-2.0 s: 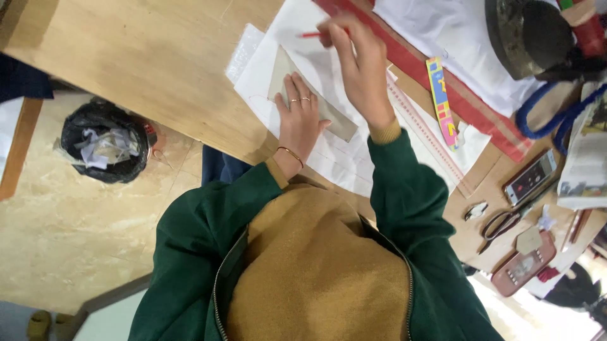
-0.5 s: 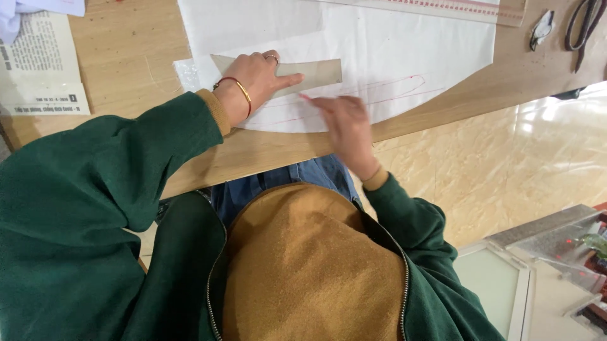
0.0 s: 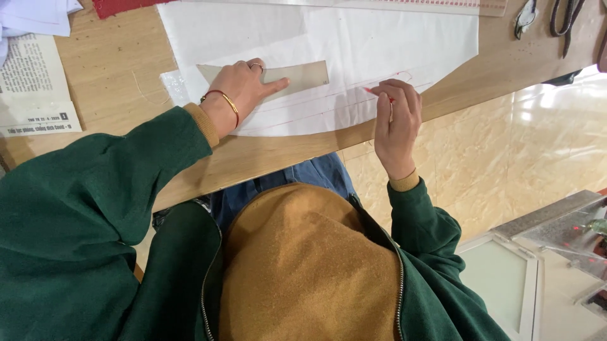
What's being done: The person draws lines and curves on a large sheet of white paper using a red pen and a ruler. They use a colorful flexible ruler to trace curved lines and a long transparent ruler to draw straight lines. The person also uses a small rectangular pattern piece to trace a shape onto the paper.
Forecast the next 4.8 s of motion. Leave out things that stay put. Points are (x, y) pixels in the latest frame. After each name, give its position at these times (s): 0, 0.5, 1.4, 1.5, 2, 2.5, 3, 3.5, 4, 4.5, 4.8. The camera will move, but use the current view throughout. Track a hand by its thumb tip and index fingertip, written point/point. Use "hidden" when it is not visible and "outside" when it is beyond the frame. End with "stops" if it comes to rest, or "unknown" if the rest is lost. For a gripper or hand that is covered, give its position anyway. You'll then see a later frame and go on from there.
red pen: (381, 96) (350, 66) (451, 33) (450, 30) (425, 30) (424, 31) (426, 29) (426, 30) (425, 30) stops
cardboard pattern piece with one printed side: (267, 78) (265, 80) (356, 67) (367, 63) (358, 59) stops
left hand: (239, 90)/(285, 80) (250, 94)/(282, 77) (324, 71)/(322, 66) (317, 73)/(308, 74) (319, 69)/(310, 62) (318, 72)/(307, 67) (309, 82)/(309, 64) (308, 86)/(303, 71) stops
right hand: (386, 95)/(373, 90) (303, 94)/(304, 58) (415, 45)/(417, 47) (418, 36)/(433, 48) (401, 37)/(416, 36) (394, 56)/(420, 34) stops

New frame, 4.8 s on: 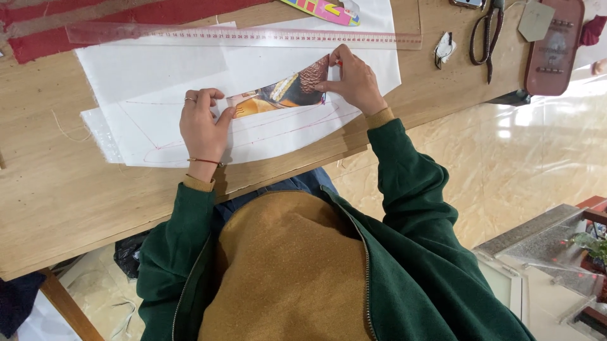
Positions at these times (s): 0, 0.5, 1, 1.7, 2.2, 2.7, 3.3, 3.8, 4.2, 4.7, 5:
red pen: (337, 63) (338, 60) (338, 62) (336, 60) (335, 59) (334, 58) (235, 88) (238, 90) (246, 79) (255, 81) (315, 55)
left hand: (232, 110)/(220, 99) (233, 110)/(220, 100) (231, 109)/(217, 92) (269, 110)/(286, 94) (280, 116)/(285, 92) (291, 124)/(285, 92) (301, 129)/(288, 107) (302, 130)/(289, 107) (301, 130)/(288, 106) (300, 131)/(288, 102) (307, 129)/(297, 87)
right hand: (317, 84)/(334, 64) (315, 85)/(335, 65) (315, 86)/(335, 64) (315, 85)/(331, 62) (315, 85)/(331, 61) (315, 84)/(331, 62) (235, 76)/(236, 87) (232, 77)/(238, 88) (242, 69)/(243, 81) (248, 68)/(253, 77) (314, 38)/(316, 52)

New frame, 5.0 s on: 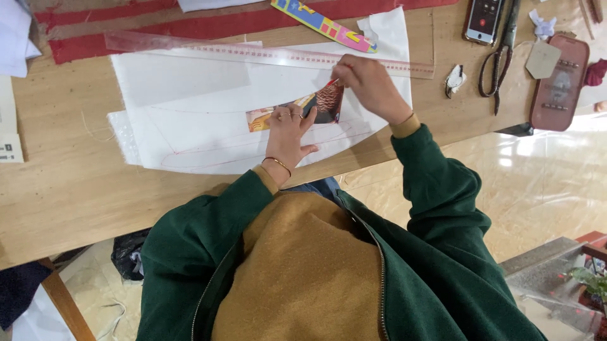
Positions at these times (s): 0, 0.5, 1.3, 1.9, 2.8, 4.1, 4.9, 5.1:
red pen: (336, 81) (364, 67) (362, 86) (350, 142) (295, 140) (346, 114) (332, 89) (356, 70)
cardboard pattern piece with one printed side: (295, 112) (295, 112) (295, 110) (302, 109) (304, 106) (311, 109) (32, 191) (15, 196)
left hand: (320, 147)/(314, 107) (318, 144)/(314, 105) (314, 135)/(315, 107) (298, 117)/(319, 106) (290, 121)/(314, 107) (287, 127)/(276, 116) (76, 180)/(65, 177) (92, 181)/(67, 175)
right hand: (337, 65)/(337, 78) (369, 57)/(366, 68) (362, 88)/(357, 89) (355, 142)/(345, 143) (299, 142)/(294, 139) (306, 126)/(307, 96) (292, 100)/(288, 85) (315, 76)/(321, 50)

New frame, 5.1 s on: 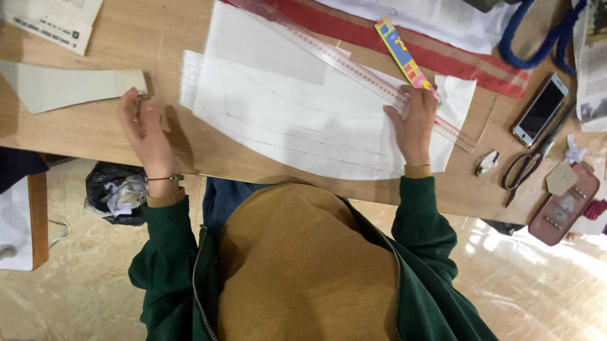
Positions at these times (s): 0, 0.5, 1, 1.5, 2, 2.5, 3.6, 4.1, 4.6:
red pen: (425, 119) (395, 119) (374, 115) (324, 92) (315, 95) (284, 86) (352, 90) (442, 156) (471, 142)
long transparent ruler with red markings: (353, 70) (266, 110) (227, 97) (226, 91) (221, 88) (217, 82) (231, 121) (290, 144) (296, 123)
left hand: (148, 106)/(130, 90) (189, 118)/(173, 82) (130, 74)/(117, 64) (131, 58)/(120, 53) (131, 48)/(118, 46) (131, 39)/(117, 36) (141, 95)/(161, 109) (195, 129)/(205, 128) (215, 111)/(203, 107)
right hand: (386, 107)/(403, 88) (346, 132)/(349, 125) (382, 105)/(370, 92) (328, 92)/(320, 88) (311, 91)/(310, 93) (277, 83)/(280, 86) (367, 98)/(354, 91) (459, 169)/(446, 157) (487, 149)/(472, 142)

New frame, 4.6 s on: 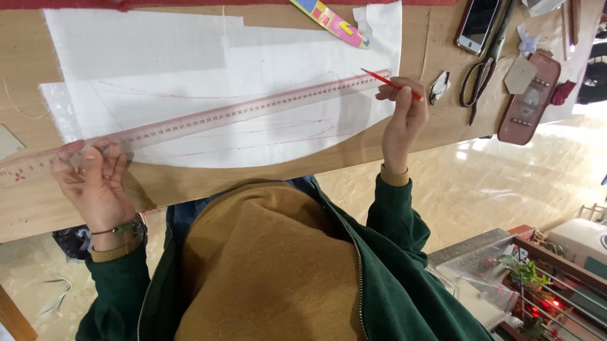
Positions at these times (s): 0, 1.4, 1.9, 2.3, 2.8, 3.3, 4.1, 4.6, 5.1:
red pen: (392, 84) (265, 124) (219, 101) (179, 96) (183, 93) (169, 94) outside (119, 141) (229, 193)
long transparent ruler with red markings: (204, 121) (158, 180) (92, 131) (81, 116) (73, 112) (74, 109) (35, 108) (27, 246) (104, 226)
left hand: (91, 147)/(78, 147) (76, 212)/(70, 211) outside outside outside outside outside outside (98, 247)/(94, 244)
right hand: (410, 88)/(394, 83) (234, 164)/(223, 147) (220, 86)/(210, 84) (179, 89)/(179, 98) (180, 84)/(182, 95) (161, 85)/(172, 96) outside (237, 202)/(234, 187) (208, 193)/(193, 190)

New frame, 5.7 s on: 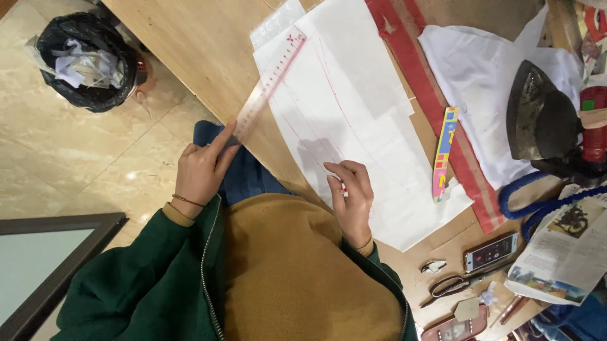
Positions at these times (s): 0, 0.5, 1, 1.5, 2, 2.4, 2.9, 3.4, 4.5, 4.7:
red pen: (342, 189) (344, 187) (343, 184) (353, 171) (351, 172) (350, 171) (349, 171) (348, 171) (375, 228) (389, 251)
long transparent ruler with red markings: (232, 135) (237, 136) (237, 135) (238, 134) (239, 133) (238, 130) (238, 130) (238, 130) (239, 116) (277, 157)
left hand: (235, 148)/(234, 122) (236, 146)/(235, 120) (236, 144)/(237, 117) (237, 142)/(237, 114) (238, 141)/(238, 113) (236, 139)/(236, 112) (238, 140)/(237, 112) (237, 140)/(236, 112) (223, 131)/(231, 104) (262, 166)/(278, 147)
right hand: (333, 174)/(328, 164) (332, 170)/(327, 161) (330, 168)/(326, 158) (325, 166)/(321, 154) (324, 166)/(320, 154) (325, 165)/(319, 154) (322, 165)/(317, 154) (320, 166)/(316, 154) (355, 203)/(365, 193) (376, 228)/(389, 220)

